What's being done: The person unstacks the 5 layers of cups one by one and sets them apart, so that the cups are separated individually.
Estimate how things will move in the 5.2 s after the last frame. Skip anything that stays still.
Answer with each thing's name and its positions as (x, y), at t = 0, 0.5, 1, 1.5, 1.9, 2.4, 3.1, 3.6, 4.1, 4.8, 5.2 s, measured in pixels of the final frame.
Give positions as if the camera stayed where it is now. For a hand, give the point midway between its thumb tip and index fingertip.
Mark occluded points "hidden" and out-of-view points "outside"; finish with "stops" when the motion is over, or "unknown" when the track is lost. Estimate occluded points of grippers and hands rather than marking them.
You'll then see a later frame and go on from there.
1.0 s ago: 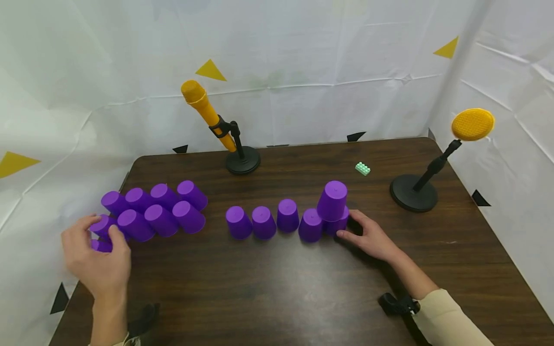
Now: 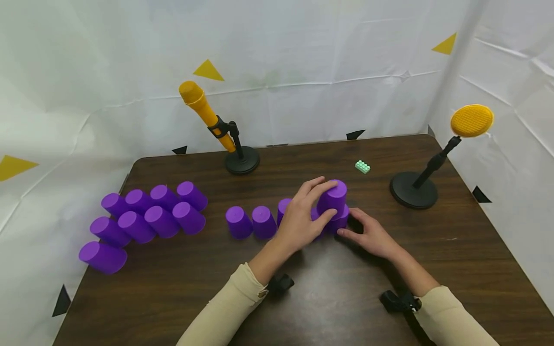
purple plastic cup: (333, 198) (319, 195) (193, 208) (129, 247) (127, 252) (127, 254) (116, 255) stops
purple plastic cup: (238, 222) (238, 222) (238, 222) (238, 222) (238, 222) (238, 222) (238, 222) (239, 222) (198, 237) (156, 245) (153, 246)
left hand: (336, 196) (324, 193) (199, 205) (135, 239) (134, 244) (131, 245) (225, 221) (242, 220) (202, 232) (161, 239) (156, 235)

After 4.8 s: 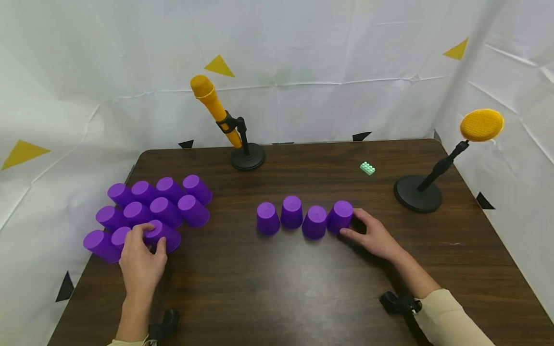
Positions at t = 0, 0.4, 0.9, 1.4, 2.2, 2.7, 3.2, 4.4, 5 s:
purple plastic cup: (267, 218) (267, 218) (267, 218) (269, 217) (232, 227) (189, 231) (188, 232) stops
purple plastic cup: (315, 222) (315, 222) (315, 222) (315, 222) (315, 222) (315, 222) (315, 222) (317, 221) (279, 230)
left hand: (166, 231) (162, 227) (239, 220) (275, 217) (234, 222) (195, 226) (192, 225) (321, 221) (282, 225)

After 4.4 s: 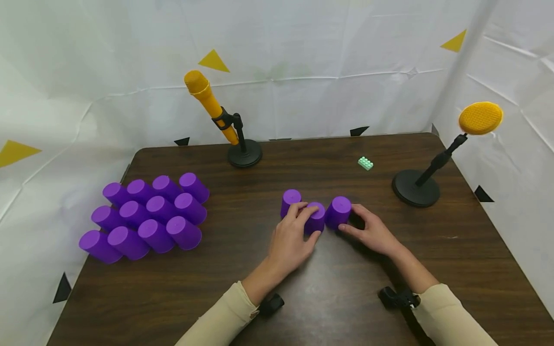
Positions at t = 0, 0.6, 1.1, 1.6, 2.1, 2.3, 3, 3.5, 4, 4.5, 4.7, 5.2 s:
purple plastic cup: (315, 217) (277, 227) (216, 206) stops
purple plastic cup: (291, 201) (291, 201) (291, 201) (291, 201) (291, 201) (293, 205) (279, 212) (220, 229) (213, 229) stops
purple plastic cup: (338, 212) (338, 212) (338, 212) (338, 212) (338, 212) (338, 212) (338, 212) (338, 212) (338, 212) (327, 210) (301, 205) (244, 183)
left hand: (319, 218) (280, 222) (223, 203) (221, 199) (274, 201) (294, 206) (282, 209) (227, 225) (219, 227) stops

